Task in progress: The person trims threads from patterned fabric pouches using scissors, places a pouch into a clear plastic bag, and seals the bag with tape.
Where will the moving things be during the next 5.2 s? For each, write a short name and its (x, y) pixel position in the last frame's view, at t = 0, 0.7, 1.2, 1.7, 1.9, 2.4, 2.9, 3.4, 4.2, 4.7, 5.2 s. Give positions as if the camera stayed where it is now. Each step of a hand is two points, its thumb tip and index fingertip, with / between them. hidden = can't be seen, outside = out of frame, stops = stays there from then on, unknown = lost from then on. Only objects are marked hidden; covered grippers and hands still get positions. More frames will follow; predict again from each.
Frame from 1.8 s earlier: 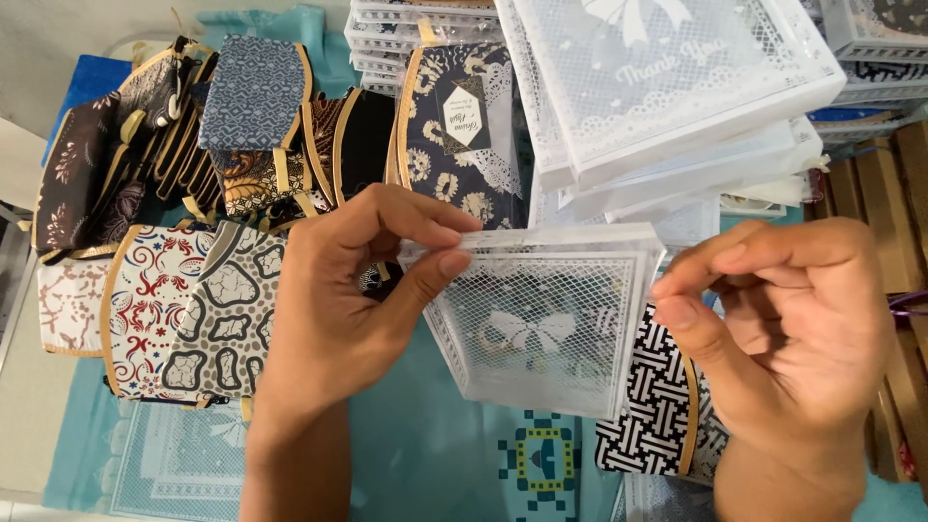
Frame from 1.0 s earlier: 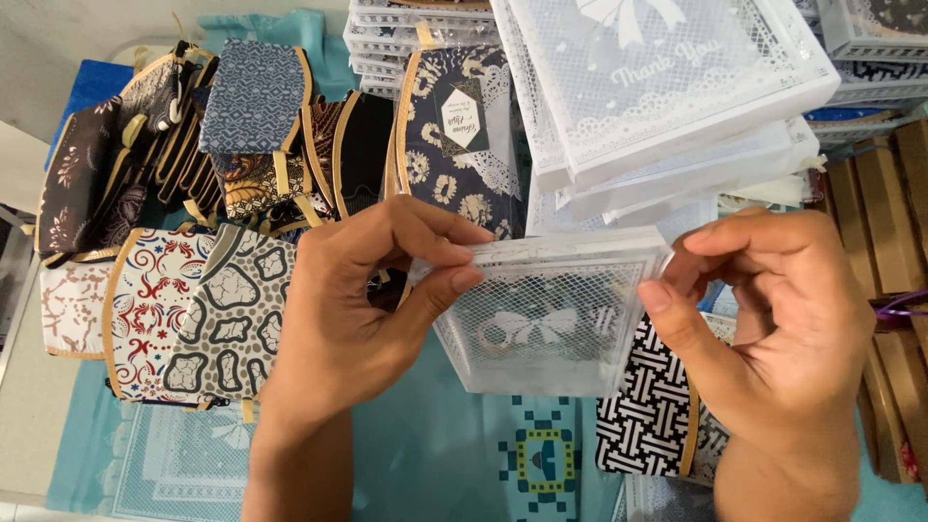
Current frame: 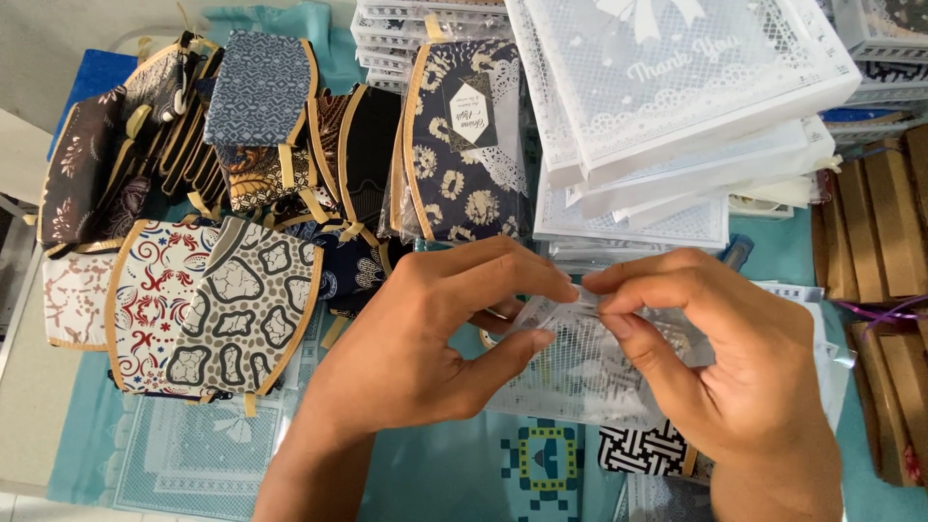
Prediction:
clear lace-print plastic gift box: (583, 360) (586, 348) (558, 351) (474, 416) (348, 450) (355, 457) (384, 446) (371, 392) (454, 393) (460, 373) (462, 370)
black zip pouch with tan trim: (371, 145) (371, 145) (371, 145) (371, 145) (371, 145) (371, 145) (310, 153) (488, 261) (611, 358) (538, 333) (451, 362)
left hand: (548, 332)/(573, 300) (547, 337)/(569, 307) (539, 336)/(558, 277) (402, 363)/(397, 338) (307, 374)/(350, 358) (309, 388)/(349, 378) (297, 389)/(327, 369) (327, 394)/(341, 380) (428, 354)/(439, 331) (347, 440)/(448, 337) (476, 392)/(460, 381)
right hand: (616, 309)/(610, 306) (637, 320)/(631, 323) (583, 325)/(598, 294) (482, 370)/(470, 347) (415, 345)/(410, 337) (334, 265)/(337, 213) (306, 290)/(292, 231) (559, 292)/(613, 248) (709, 360)/(728, 314) (604, 328)/(558, 268) (473, 382)/(460, 358)

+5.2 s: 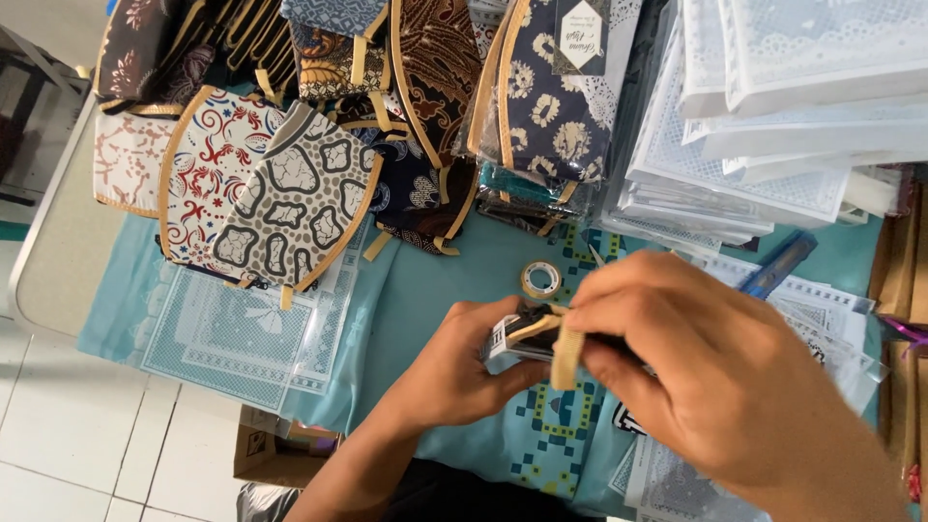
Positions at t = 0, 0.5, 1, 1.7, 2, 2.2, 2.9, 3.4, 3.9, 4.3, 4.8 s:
clear lace-print plastic gift box: (544, 341) (555, 316) (544, 321) (541, 321) (536, 316) (539, 318) (575, 329) (586, 327) (585, 327) (585, 327) (608, 346)
black zip pouch with tan trim: (558, 334) (539, 318) (530, 322) (526, 330) (523, 328) (523, 328) (542, 336) (568, 334) (578, 341) (574, 337) (566, 359)
left hand: (557, 366)/(540, 351) (543, 338)/(536, 314) (548, 341)/(541, 316) (548, 344)/(547, 318) (537, 344)/(536, 332) (545, 349)/(540, 328) (552, 349)/(557, 308) (558, 347)/(565, 312) (558, 360)/(564, 323) (548, 341)/(552, 312) (582, 370)/(594, 340)
right hand: (581, 359)/(579, 333) (535, 353)/(554, 324) (523, 379)/(535, 324) (519, 375)/(536, 334) (523, 359)/(525, 296) (523, 364)/(530, 311) (554, 376)/(563, 322) (597, 356)/(597, 327) (598, 360)/(600, 356) (615, 343)/(609, 326) (614, 379)/(577, 346)

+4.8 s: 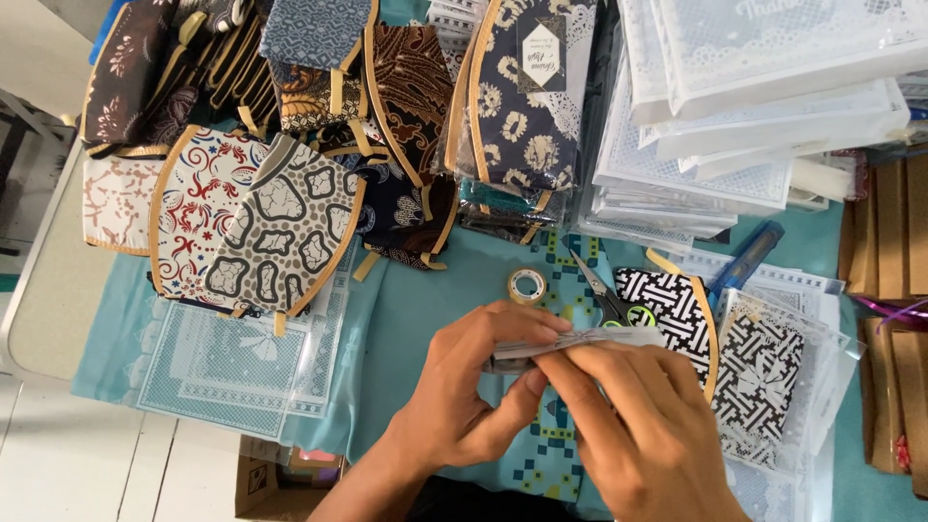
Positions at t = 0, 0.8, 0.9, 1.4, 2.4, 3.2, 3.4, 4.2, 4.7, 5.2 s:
clear lace-print plastic gift box: (568, 345) (553, 354) (553, 351) (553, 317) (454, 303) (477, 378) (489, 355) (495, 371) stops
black zip pouch with tan trim: (525, 360) (556, 356) (556, 354) (554, 327) (454, 317) (477, 381) (489, 360) (497, 377) stops
small roll of clear tape: (526, 286) (526, 286) (526, 286) (526, 286) (526, 286) (543, 278) (578, 254) (546, 291) (537, 312) (538, 309)
green and black scissors: (609, 302) (609, 302) (609, 302) (609, 302) (611, 318) (591, 310) stops
left hand: (540, 369)/(553, 340) (526, 369)/(548, 340) (524, 366)/(545, 339) (515, 321)/(527, 320) (437, 314)/(411, 315) (469, 299)/(461, 288) (476, 280)/(466, 268) (539, 298)/(545, 273) (539, 310)/(530, 299) (536, 310)/(535, 299)
right hand: (579, 376)/(542, 348) (560, 368)/(600, 342) (567, 368)/(600, 341) (601, 333)/(605, 309) (616, 334)/(626, 313) (548, 304)/(545, 293) (572, 276)/(573, 271) (536, 314)/(537, 297) (536, 315)/(555, 299) (549, 310)/(555, 297)

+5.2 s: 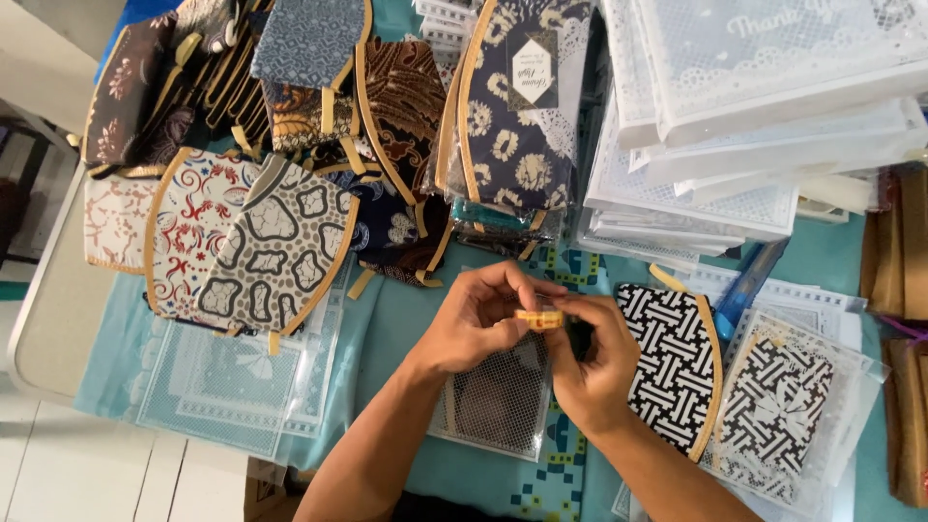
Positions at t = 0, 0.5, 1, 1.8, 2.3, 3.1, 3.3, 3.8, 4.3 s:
left hand: (536, 321)/(535, 309) (524, 343)/(563, 307) (526, 340)/(543, 316) (519, 340)/(537, 324) (515, 328)/(533, 322) (529, 333)/(532, 320) (530, 329)/(527, 318) (533, 327)/(541, 313) (538, 327)/(540, 316)
right hand: (551, 319)/(557, 307) (551, 325)/(558, 296) (543, 334)/(541, 312) (539, 339)/(547, 326) stops

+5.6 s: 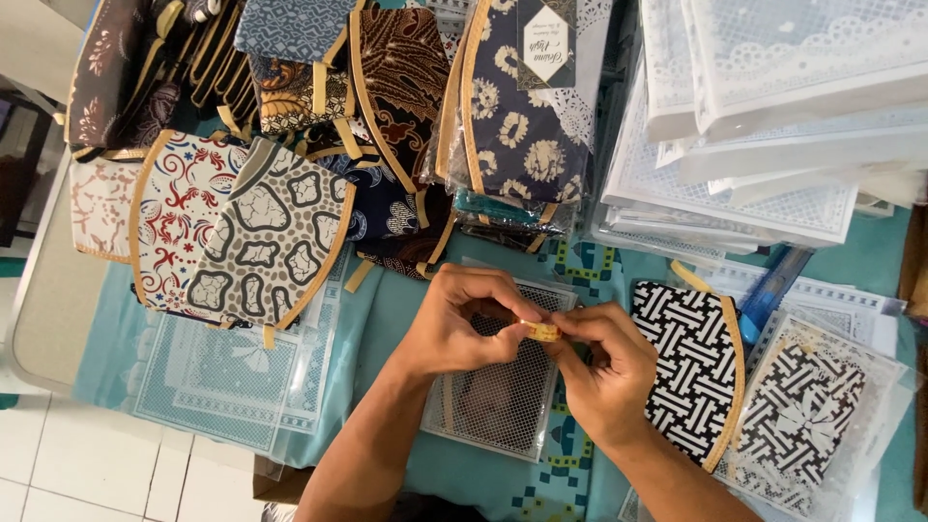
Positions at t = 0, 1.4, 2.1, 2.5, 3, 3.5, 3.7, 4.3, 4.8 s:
small roll of clear tape: (541, 331) (546, 325) (557, 310) (552, 314) (558, 323) (563, 323) (559, 324) (559, 332) (560, 337)
left hand: (531, 326)/(539, 320) (537, 331)/(537, 318) (540, 302)/(533, 307) (532, 299)/(526, 297) (527, 291)/(524, 287) (545, 322)/(548, 302) (542, 317)/(539, 308) (518, 288)/(517, 289) (513, 313)/(513, 302)
right hand: (541, 335)/(557, 325) (548, 328)/(562, 319) (562, 323)/(575, 317) (559, 324)/(568, 312) (560, 330)/(577, 324) (561, 330)/(580, 321) (555, 331)/(580, 324) (555, 338)/(567, 324) (558, 355)/(566, 352)

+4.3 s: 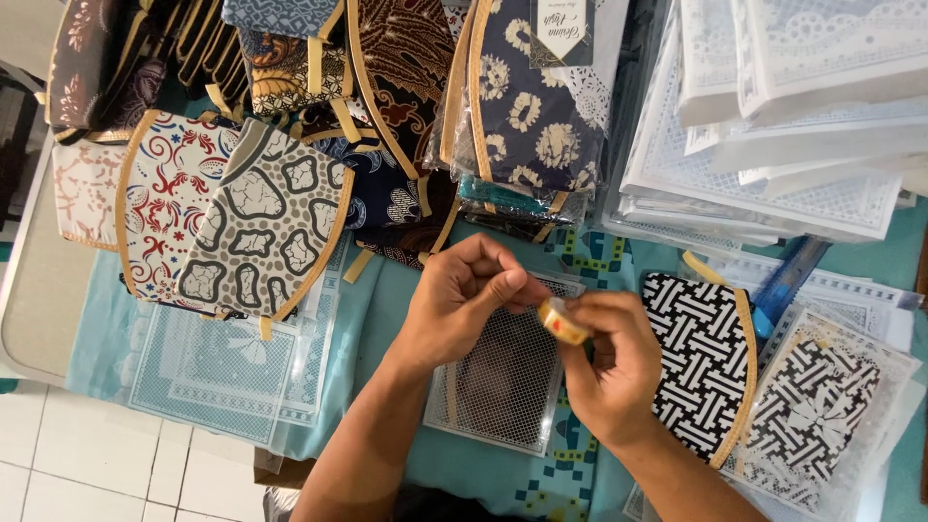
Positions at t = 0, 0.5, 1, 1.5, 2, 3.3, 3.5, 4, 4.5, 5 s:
small roll of clear tape: (564, 322) (565, 327) (581, 333) (593, 338) (579, 335) (552, 317) (555, 314) (567, 326) (572, 330) (574, 338)
left hand: (522, 276)/(521, 277) (517, 302)/(517, 291) (485, 294)/(513, 275) (550, 367)/(574, 291) (557, 310)/(559, 312) (565, 349)/(553, 276) (569, 351)/(556, 269) (580, 353)/(581, 266) (582, 365)/(580, 267) (583, 373)/(589, 276)
right hand: (559, 327)/(572, 314) (562, 345)/(571, 342) (574, 339)/(601, 333) (571, 342)/(631, 345) (562, 344)/(608, 341) (608, 360)/(637, 316) (623, 344)/(634, 303) (567, 321)/(590, 264) (589, 308)/(587, 256) (585, 288)/(591, 254)

